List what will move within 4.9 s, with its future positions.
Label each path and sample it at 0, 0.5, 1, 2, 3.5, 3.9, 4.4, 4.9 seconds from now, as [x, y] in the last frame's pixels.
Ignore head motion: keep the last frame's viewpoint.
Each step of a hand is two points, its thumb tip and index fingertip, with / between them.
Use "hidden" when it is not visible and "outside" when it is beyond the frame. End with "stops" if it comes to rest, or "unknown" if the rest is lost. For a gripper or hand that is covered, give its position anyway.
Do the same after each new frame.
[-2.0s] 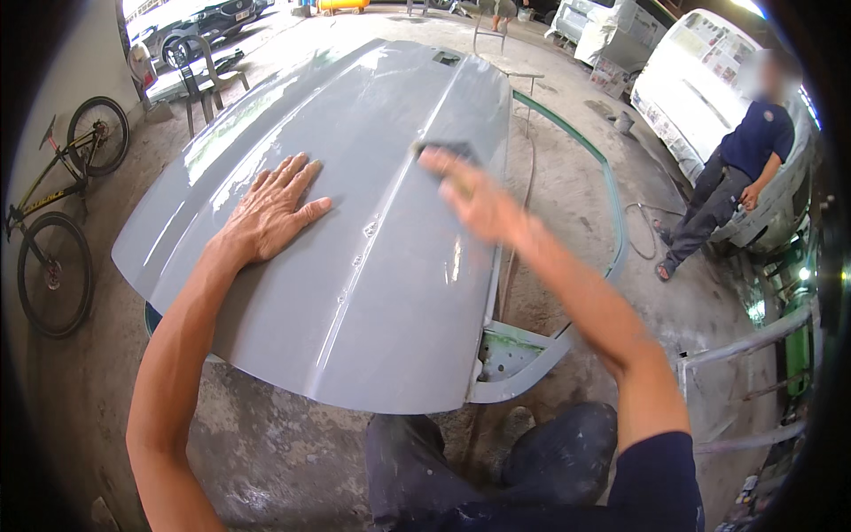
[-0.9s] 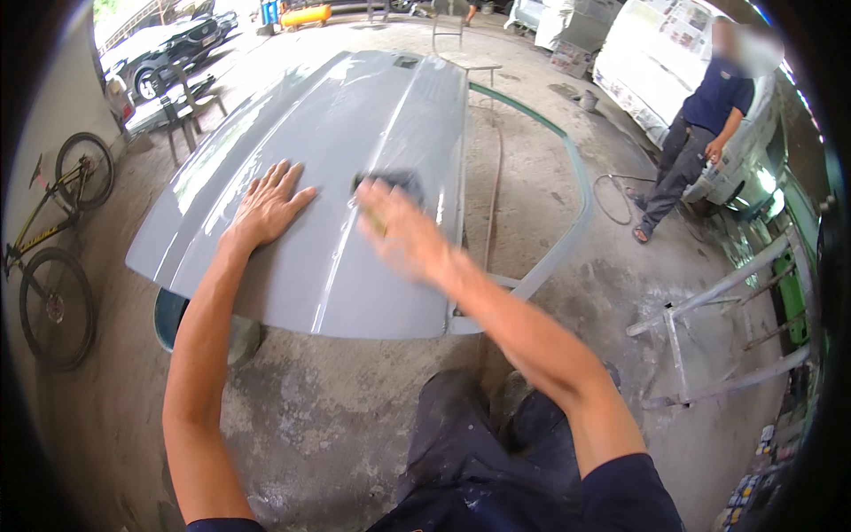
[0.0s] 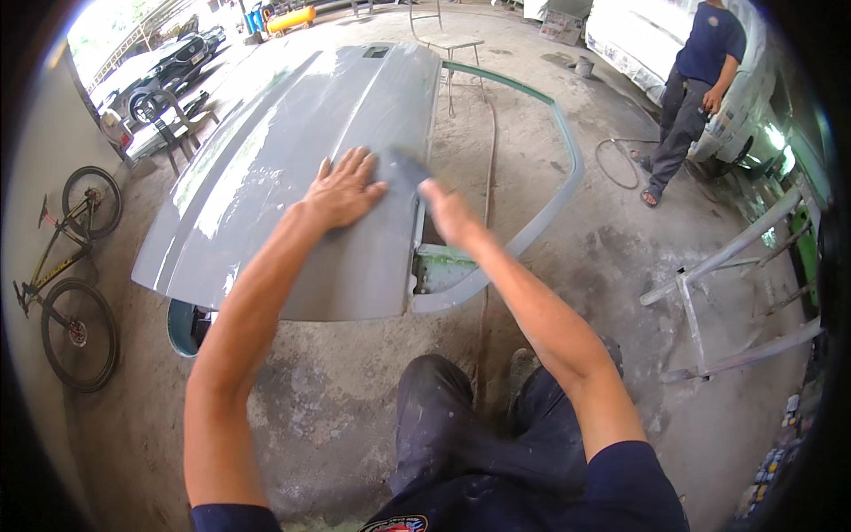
dark folded sandpaper sheet: [408, 173] [489, 192] [433, 191] [344, 242] [391, 166] [318, 259] [317, 286] [335, 191]
left hand: [378, 180]/[365, 155] [390, 309]/[399, 254] [332, 314]/[353, 264] [320, 207]/[315, 177] [310, 359]/[312, 297] [255, 261]/[259, 232] [232, 243]/[239, 221] [233, 245]/[238, 224]
right hand: [421, 187]/[416, 177] [513, 177]/[490, 167] [424, 217]/[428, 189] [354, 288]/[352, 233] [387, 190]/[390, 159] [335, 301]/[309, 268] [340, 328]/[296, 314] [351, 224]/[323, 208]

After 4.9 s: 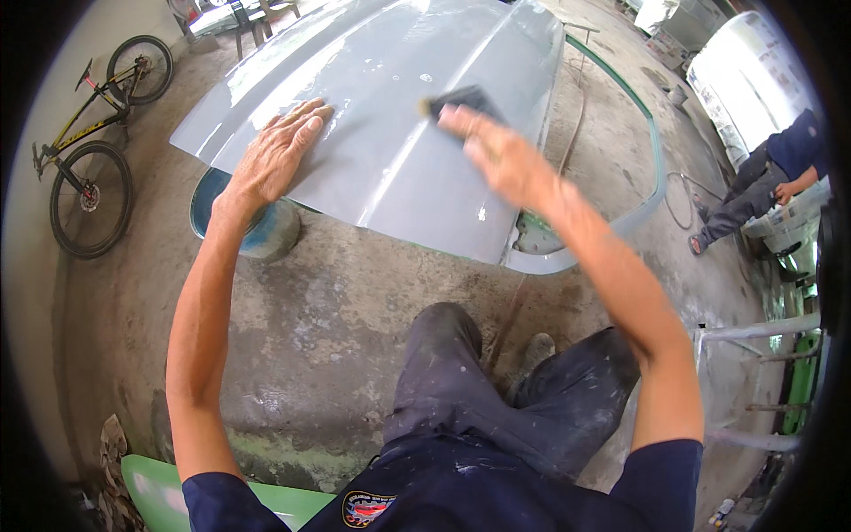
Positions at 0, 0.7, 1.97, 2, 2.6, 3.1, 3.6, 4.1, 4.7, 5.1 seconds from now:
dark folded sandpaper sheet: [461, 112] [460, 103] [236, 155] [255, 173] [397, 46] [304, 142] [333, 102] [373, 40] [355, 34] [246, 140]
left hand: [320, 129]/[324, 110] [385, 195]/[396, 160] [254, 155]/[247, 129] [263, 171]/[262, 140] [393, 61]/[394, 43] [327, 159]/[329, 120] [346, 118]/[345, 89] [379, 53]/[360, 42] [349, 48]/[337, 48] [251, 136]/[256, 126]
right hand: [467, 152]/[439, 124] [469, 113]/[462, 123] [407, 132]/[427, 74] [430, 123]/[451, 74] [484, 116]/[489, 87] [481, 124]/[485, 90] [487, 117]/[482, 89] [488, 115]/[482, 89] [487, 116]/[483, 90] [483, 124]/[482, 94]

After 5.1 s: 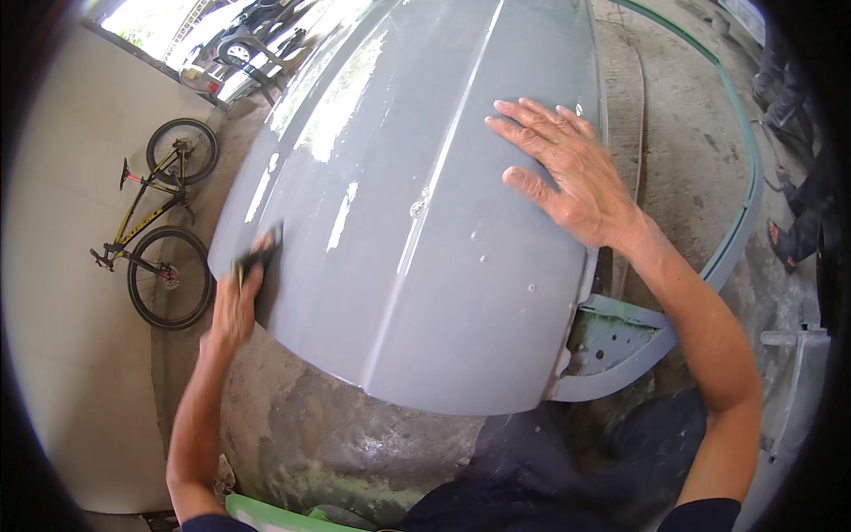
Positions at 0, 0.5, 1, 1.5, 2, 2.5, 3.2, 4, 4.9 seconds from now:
dark folded sandpaper sheet: [258, 255] [254, 241] [359, 63] [280, 300] [293, 332] [317, 344] [259, 285] [286, 174] [264, 301]
left hand: [259, 254]/[264, 234] [260, 240]/[263, 228] [371, 66]/[357, 70] [314, 322]/[312, 256] [308, 340]/[297, 302] [346, 342]/[334, 300] [258, 294]/[265, 279] [281, 192]/[278, 198] [293, 312]/[287, 255]
right hand: [505, 179]/[498, 124] [506, 173]/[495, 122] [506, 164]/[495, 121] [516, 149]/[499, 110] [517, 146]/[498, 108] [519, 147]/[501, 105] [518, 151]/[501, 107] stops

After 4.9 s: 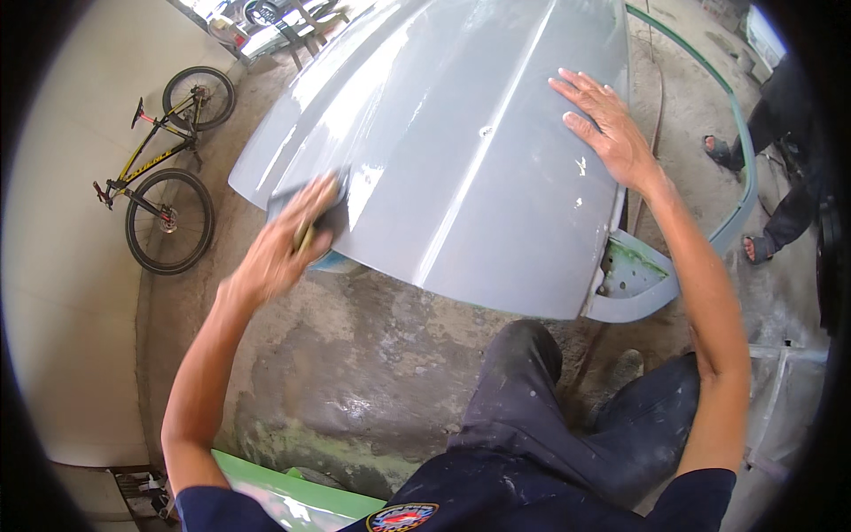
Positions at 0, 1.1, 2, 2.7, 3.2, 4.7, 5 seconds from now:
dark folded sandpaper sheet: [308, 210] [483, 62] [440, 134] [336, 178] [328, 203] [500, 71] [497, 75]
left hand: [339, 222]/[339, 171] [528, 67]/[516, 51] [499, 149]/[483, 105] [369, 189]/[359, 156] [365, 226]/[362, 167] [398, 98]/[364, 88] [381, 147]/[364, 121]
right hand: [562, 119]/[553, 84] [560, 114]/[551, 79] [563, 112]/[555, 77] [570, 111]/[560, 76] [564, 120]/[557, 82] [523, 78]/[532, 79] [530, 74]/[537, 75]

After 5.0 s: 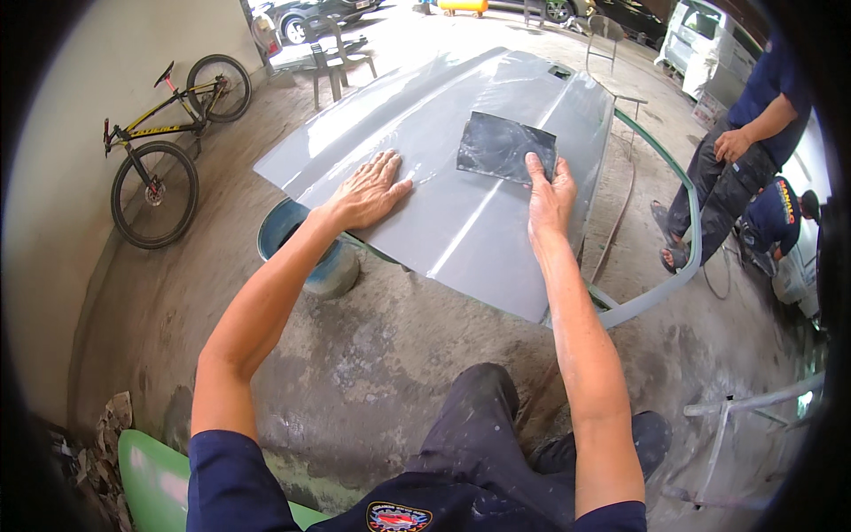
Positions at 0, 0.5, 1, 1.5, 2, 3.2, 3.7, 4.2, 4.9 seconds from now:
dark folded sandpaper sheet: [507, 149] [510, 153] [526, 158] [432, 144] [361, 207] [416, 128] [388, 138] [415, 157] [512, 172]
left hand: [407, 180]/[393, 157] [325, 209]/[322, 189] [327, 231]/[323, 206] [327, 217]/[337, 197] [304, 175]/[310, 162] [295, 175]/[305, 166] [296, 174]/[304, 166] [297, 172]/[301, 162] [297, 172]/[299, 159]
right hand: [530, 153]/[534, 155] [526, 160]/[533, 150] [537, 171]/[538, 157] [438, 169]/[432, 148] [375, 232]/[347, 217] [399, 144]/[402, 139] [382, 156]/[390, 149] [412, 182]/[407, 160] [490, 199]/[491, 168]

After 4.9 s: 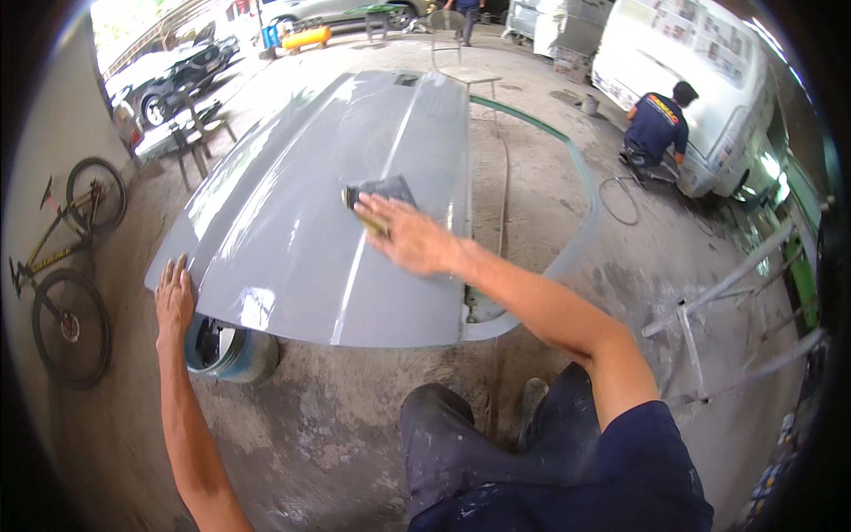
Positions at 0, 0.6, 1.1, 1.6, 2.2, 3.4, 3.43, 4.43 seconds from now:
dark folded sandpaper sheet: [379, 202] [469, 203] [559, 254] [576, 243] [598, 240] [554, 245] [553, 244] [430, 220]
left hand: [183, 273]/[180, 257] [417, 269]/[403, 230] [425, 164]/[404, 143] [426, 129]/[407, 113] unknown
right hand: [366, 238]/[358, 205] [472, 210]/[463, 209] [584, 243]/[561, 231] [599, 237]/[576, 225] [619, 232]/[599, 221] [576, 235]/[556, 223] [576, 236]/[555, 223] [426, 247]/[434, 202]

